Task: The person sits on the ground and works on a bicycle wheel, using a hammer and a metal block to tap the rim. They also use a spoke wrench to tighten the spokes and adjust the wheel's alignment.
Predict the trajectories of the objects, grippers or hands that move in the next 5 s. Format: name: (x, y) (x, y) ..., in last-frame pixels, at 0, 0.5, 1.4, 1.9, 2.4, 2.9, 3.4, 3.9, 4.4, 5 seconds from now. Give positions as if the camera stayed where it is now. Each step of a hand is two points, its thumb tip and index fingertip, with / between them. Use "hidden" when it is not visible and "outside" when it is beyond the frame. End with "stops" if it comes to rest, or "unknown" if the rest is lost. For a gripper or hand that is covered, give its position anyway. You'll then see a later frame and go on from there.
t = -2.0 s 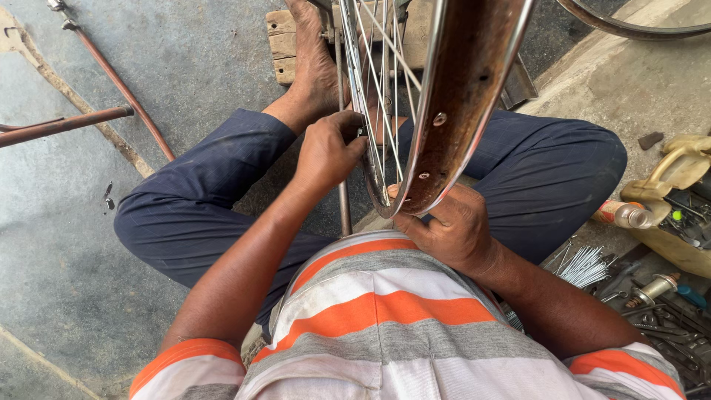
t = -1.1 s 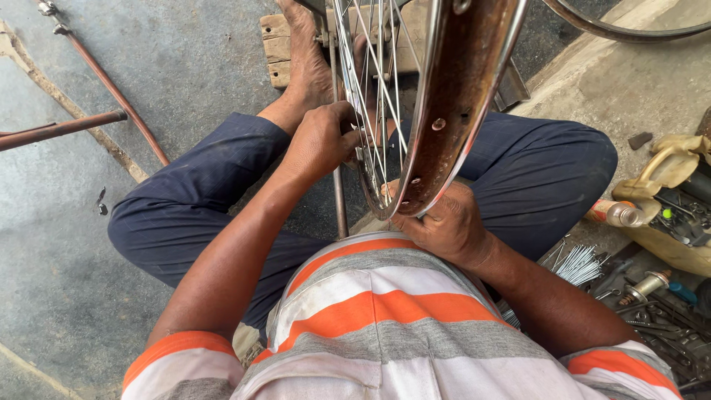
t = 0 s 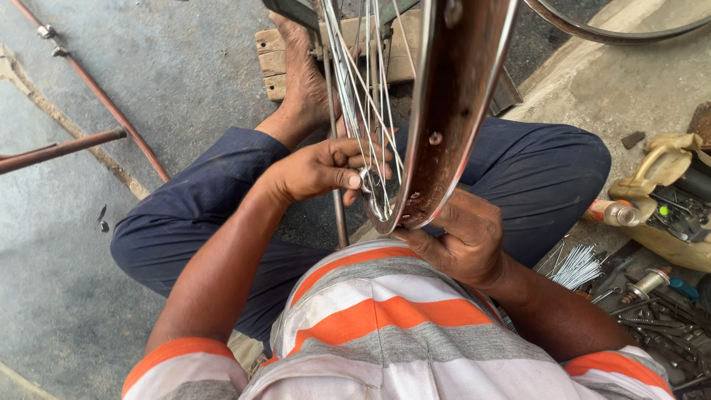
spoked bicycle wheel with rusty rim: (413, 100) (395, 92) (408, 100) (392, 8) (388, 15) (413, 58) (370, 45) (365, 24) (393, 87) (413, 91)
small round spoke wrench: (368, 178) (365, 175) (361, 170) (363, 181) hidden hidden hidden hidden hidden (344, 140)
left hand: (361, 181)/(391, 153) (340, 141)/(341, 130) (366, 180)/(384, 163) (361, 195)/(382, 174) (347, 119)/(329, 77) (354, 167)/(357, 147) (369, 146)/(369, 124) (371, 156)/(364, 132) (362, 156)/(358, 138) (352, 150)/(346, 133)
right hand: (396, 237)/(398, 214) (384, 204)/(384, 189) (395, 230)/(395, 207) (417, 210)/(430, 197) unknown

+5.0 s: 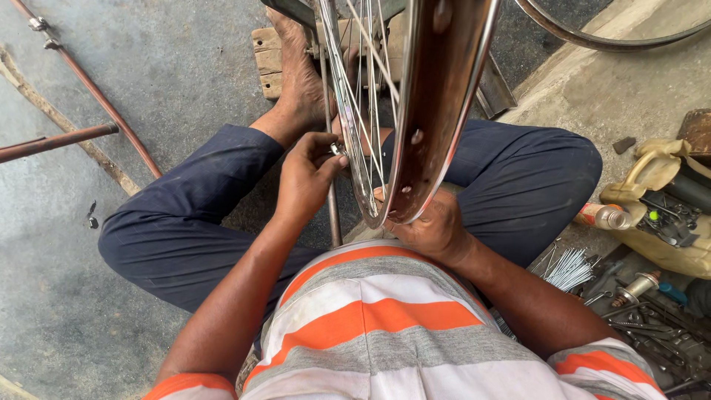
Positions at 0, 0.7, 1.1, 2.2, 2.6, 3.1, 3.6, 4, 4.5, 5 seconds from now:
spoked bicycle wheel with rusty rim: (405, 100) (408, 101) (409, 101) (408, 103) (404, 100) (403, 101) (402, 102) (403, 98) (329, 67) (305, 20)
small round spoke wrench: (336, 149) (354, 144) (351, 144) (344, 144) (307, 135) (303, 149) (304, 186) (303, 201) (302, 221) (302, 221)
metal rail block: (493, 91) (493, 91) (493, 91) (493, 91) (493, 91) (493, 91) (493, 91) (493, 91) (493, 91) (461, 75)
left hand: (344, 159)/(337, 142) (352, 150)/(347, 137) (348, 151)/(341, 141) (343, 144)/(337, 138) (305, 136)/(309, 118) (310, 156)/(311, 140) (305, 193)/(307, 181) (322, 189)/(321, 171) (348, 203)/(346, 183) (343, 239)/(342, 200)
right hand: (378, 217)/(382, 198) (373, 220)/(383, 195) (372, 220)/(384, 194) (377, 228)/(384, 209) (375, 222)/(383, 196) (381, 229)/(392, 210) (377, 223)/(383, 204) (378, 221)/(383, 193) (417, 189)/(419, 170) (475, 71)/(473, 75)

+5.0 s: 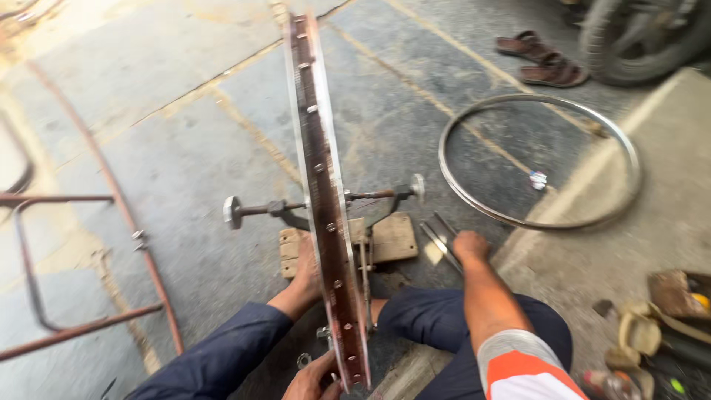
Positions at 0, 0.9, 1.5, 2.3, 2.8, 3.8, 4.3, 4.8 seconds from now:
spoked bicycle wheel with rusty rim: (328, 206) (358, 204) (327, 293) (313, 302) stops
steel hammer: (346, 341) (346, 341) (346, 341) (346, 341) (314, 359) (315, 271) (243, 283) (302, 264)
metal rail block: (447, 241) (474, 230) (482, 330) (428, 291) (433, 294) (416, 295) (420, 293) (535, 297)
left hand: (342, 385)/(344, 344) outside/(358, 375) outside/(335, 335) (329, 349)/(331, 348) (320, 377)/(318, 369) (278, 375)/(292, 342) (142, 397)/(193, 367) (225, 374)/(276, 358)
right hand: (461, 237)/(462, 240) (472, 227)/(493, 206) (482, 345)/(496, 244) (429, 317)/(441, 210) (433, 324)/(447, 207) (416, 315)/(425, 203) (415, 321)/(435, 204) (538, 332)/(544, 210)

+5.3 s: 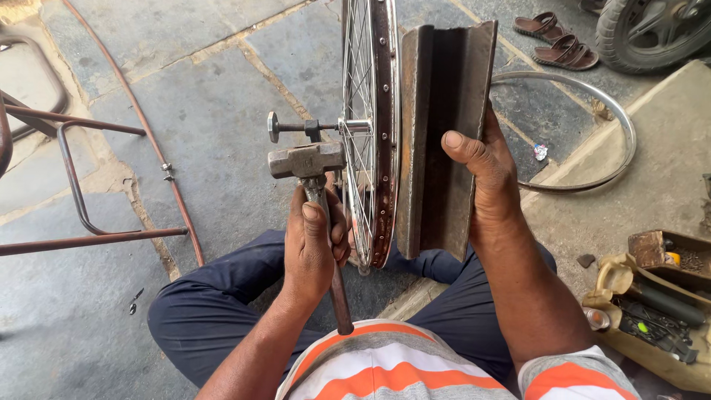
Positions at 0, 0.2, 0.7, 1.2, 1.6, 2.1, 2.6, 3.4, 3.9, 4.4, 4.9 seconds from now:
spoked bicycle wheel with rusty rim: (370, 126) (370, 126) (370, 126) (370, 126) (368, 129) (375, 130) (375, 130) (377, 132) (376, 130) (376, 130) (359, 142)
steel hammer: (319, 211) (321, 208) (184, 221) (302, 231) (336, 214) (320, 190) (200, 211) (347, 195) (327, 198) (231, 201) (327, 205)
metal rail block: (444, 141) (439, 139) (447, 120) (533, 140) (459, 159) (450, 124) (462, 123) (546, 165) (454, 140) (461, 135) (620, 172)
left hand: (309, 211)/(334, 207) (312, 211)/(338, 197) (135, 220)/(205, 216) (299, 217)/(312, 227) (373, 210)/(346, 196) (313, 170)/(326, 181) (173, 183)/(200, 189) (381, 192)/(351, 182) (316, 177)/(330, 188) (210, 177)/(233, 183) (364, 182)/(336, 179)
right hand: (453, 139)/(454, 87) (449, 139)/(450, 92) (453, 135)/(458, 77) (541, 139)/(543, 98) (460, 151)/(464, 95) (452, 118)/(463, 72) (458, 119)/(466, 67) (514, 143)/(526, 89) (452, 125)/(452, 84) (457, 119)/(458, 77) (585, 139)/(585, 104)

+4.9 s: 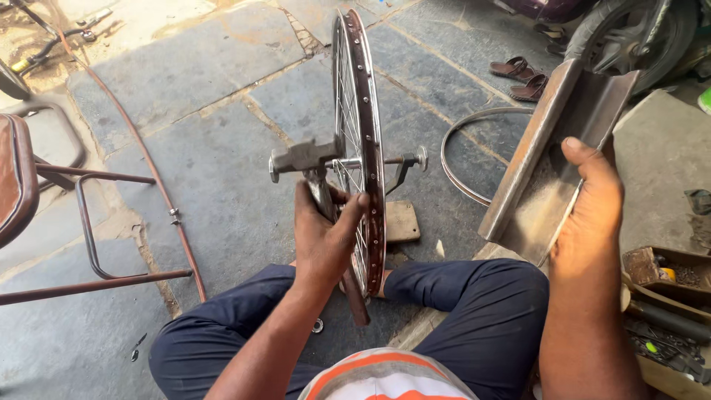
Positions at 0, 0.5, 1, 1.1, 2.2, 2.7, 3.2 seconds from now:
spoked bicycle wheel with rusty rim: (359, 158) (394, 209) (394, 209) (394, 209) hidden (384, 186) (384, 202)
steel hammer: (322, 206) (328, 249) (319, 287) (327, 284) (339, 238) stops
metal rail block: (555, 163) (468, 190) (436, 200) (441, 212) (438, 203) stops
left hand: (362, 193)/(335, 191) (347, 275)/(335, 260) (338, 301)/(330, 307) (343, 295)/(336, 303) (339, 254)/(346, 254) (351, 253)/(365, 253) (347, 250)/(363, 252)
right hand: (568, 149)/(567, 117) (473, 187)/(500, 152) (444, 219)/(453, 191) (445, 221)/(454, 199) unknown

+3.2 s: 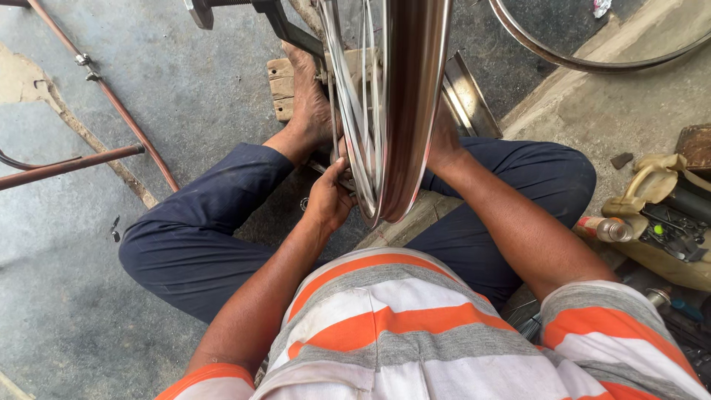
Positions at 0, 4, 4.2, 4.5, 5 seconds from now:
spoked bicycle wheel with rusty rim: (387, 102) hidden (403, 107) (392, 97) (355, 48)
metal rail block: (471, 98) (471, 98) (471, 98) (471, 98) (454, 85)
left hand: (338, 161)/(359, 159) (363, 217)/(358, 193) (360, 208)/(354, 174) (358, 230)/(357, 188) (359, 270)/(356, 207)

